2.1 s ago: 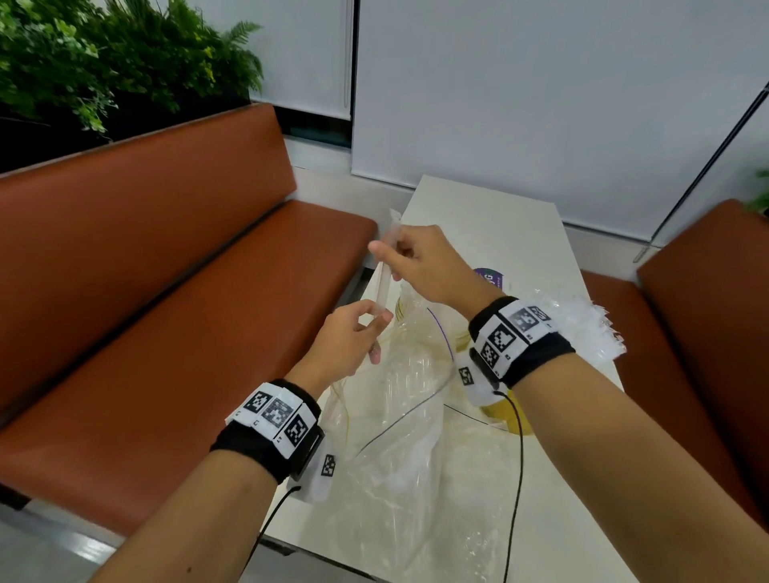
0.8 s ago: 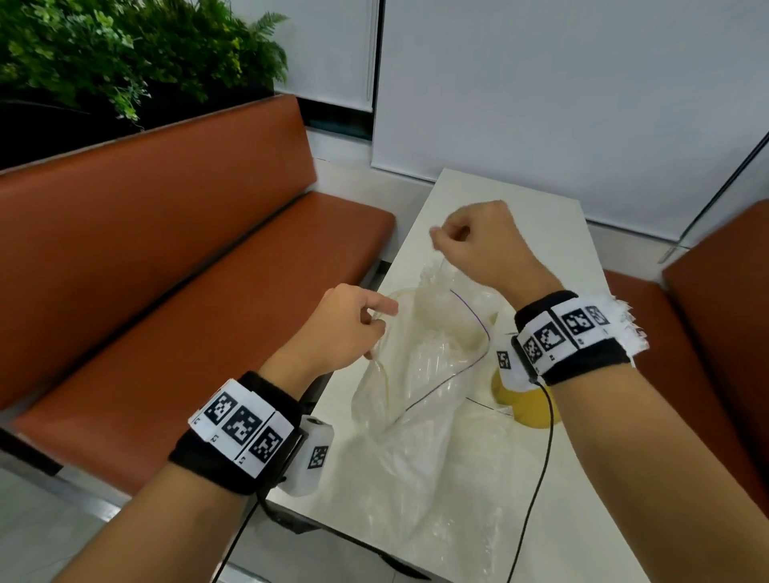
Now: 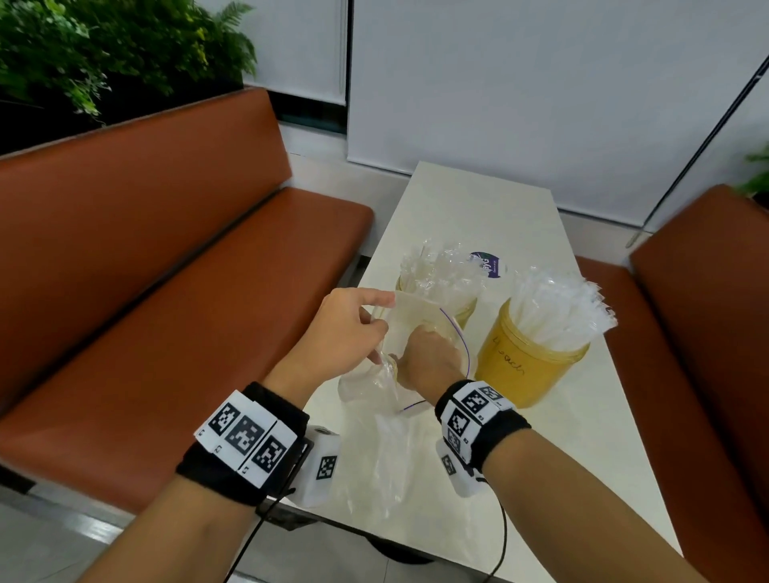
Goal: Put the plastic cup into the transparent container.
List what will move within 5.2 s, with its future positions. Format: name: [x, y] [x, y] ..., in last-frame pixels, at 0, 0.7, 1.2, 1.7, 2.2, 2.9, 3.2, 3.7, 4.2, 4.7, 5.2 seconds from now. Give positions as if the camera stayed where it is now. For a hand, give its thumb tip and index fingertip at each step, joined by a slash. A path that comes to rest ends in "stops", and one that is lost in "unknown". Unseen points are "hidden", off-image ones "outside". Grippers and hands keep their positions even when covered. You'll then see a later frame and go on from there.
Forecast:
clear zip bag with white label: [396, 409] [399, 416] [396, 412] [387, 417] [376, 388] [381, 385] [381, 384] [368, 410] [374, 406] [373, 396] [377, 395]
bunch of clear wrapped straws: hidden [386, 297] [373, 292] [375, 254] [442, 205] [427, 269] hidden hidden hidden hidden hidden
bunch of clear wrapped straws: hidden hidden hidden hidden hidden hidden hidden hidden [382, 281] [462, 200] [452, 240]
left hand: [373, 325]/[394, 298] [415, 340]/[391, 302] [404, 317]/[394, 292] [411, 324]/[378, 312] [364, 318]/[355, 299] [339, 325]/[357, 304] [344, 338]/[372, 295] [336, 336]/[366, 295] [325, 321]/[343, 303] [325, 332]/[355, 310] [333, 330]/[366, 309]
right hand: [396, 353]/[426, 334] [374, 268]/[381, 263] [352, 272]/[362, 276] [356, 199]/[355, 213] [424, 159]/[428, 156] [421, 234]/[420, 234] [408, 242]/[422, 260] [325, 407]/[334, 404] [361, 245]/[363, 271] [459, 154]/[459, 156] [449, 209]/[452, 168]

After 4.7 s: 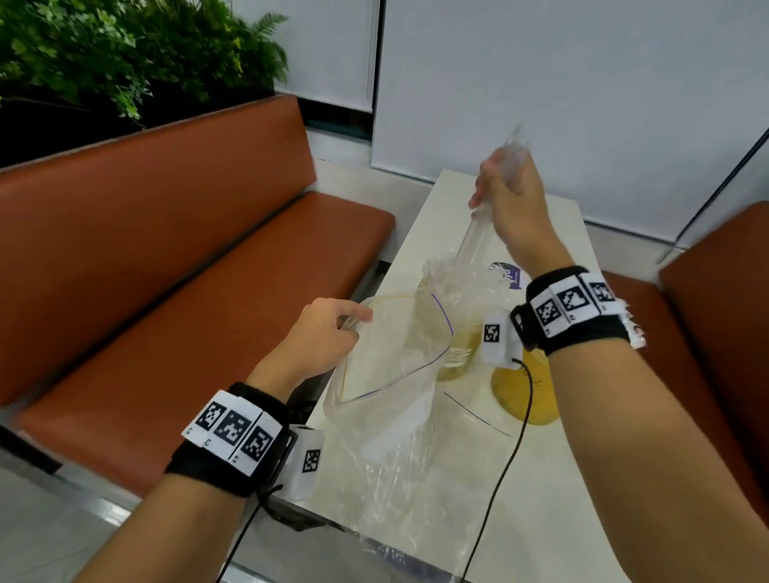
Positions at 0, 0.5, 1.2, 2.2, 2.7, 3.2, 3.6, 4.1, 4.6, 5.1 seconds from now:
clear zip bag with white label: [388, 403] [392, 403] [399, 408] [436, 409] [434, 359] [432, 322] [389, 330] [423, 442] [412, 445] [412, 445]
bunch of clear wrapped straws: [487, 210] [475, 250] hidden hidden hidden hidden hidden hidden hidden hidden
bunch of clear wrapped straws: hidden hidden hidden hidden hidden [441, 338] [561, 334] [538, 178] [485, 213] hidden
left hand: [344, 336]/[374, 316] [352, 335]/[385, 316] [366, 341]/[397, 316] [429, 328]/[466, 304] [388, 305]/[400, 301] [371, 255]/[363, 275] [305, 271]/[306, 296] [369, 367]/[353, 385] [481, 215]/[475, 175] [514, 189]/[493, 210]
right hand: [486, 164]/[486, 167] [473, 219]/[478, 179] [440, 261]/[442, 253] unknown

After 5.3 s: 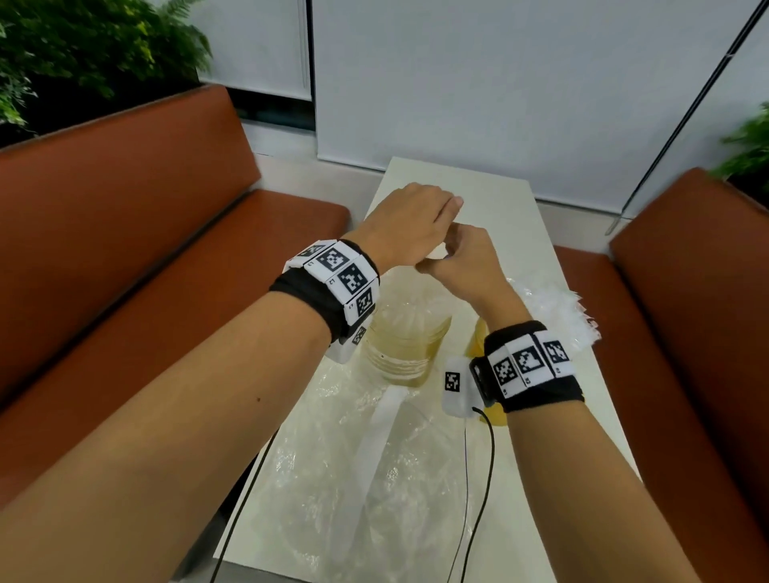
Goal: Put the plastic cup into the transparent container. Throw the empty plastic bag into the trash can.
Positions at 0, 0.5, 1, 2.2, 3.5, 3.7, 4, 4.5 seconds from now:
clear zip bag with white label: [373, 469] [373, 469] [373, 469] [373, 469] [344, 498] [363, 457] [390, 435] [416, 442]
left hand: [454, 195]/[438, 223] [454, 205]/[431, 236] [439, 279]/[445, 252] [310, 415]/[276, 419] [282, 492]/[285, 479] [307, 426]/[307, 409] [324, 411]/[337, 390] [335, 350]/[344, 390]
right hand: [418, 262]/[422, 247] [393, 256]/[419, 227] [463, 252]/[453, 236] [448, 417]/[481, 428] [398, 469]/[390, 447] [437, 503]/[403, 444] [468, 419]/[453, 388] [482, 403]/[491, 400]

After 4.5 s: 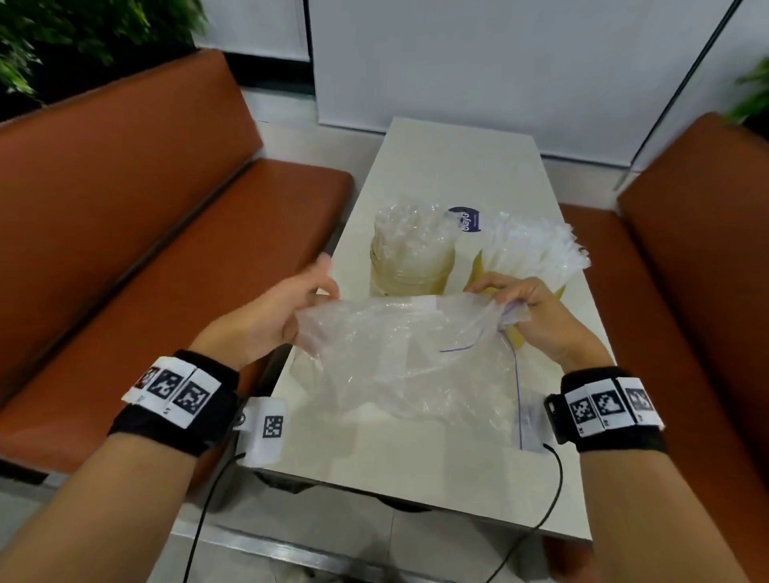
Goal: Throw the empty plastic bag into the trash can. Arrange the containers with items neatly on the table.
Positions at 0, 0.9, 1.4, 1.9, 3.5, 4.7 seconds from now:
clear zip bag with white label: [415, 355] [383, 320] [350, 321] hidden hidden hidden
transparent container of straws: [412, 258] [412, 258] [412, 258] [412, 258] [412, 258] [438, 221]
yellow container of straws: [523, 270] [523, 270] [523, 270] [523, 270] [523, 270] [500, 238]
left hand: [338, 269]/[348, 309] [346, 291]/[352, 274] [308, 278]/[320, 273] unknown
right hand: [474, 318]/[480, 310] [428, 334]/[415, 324] [408, 373]/[406, 340] unknown

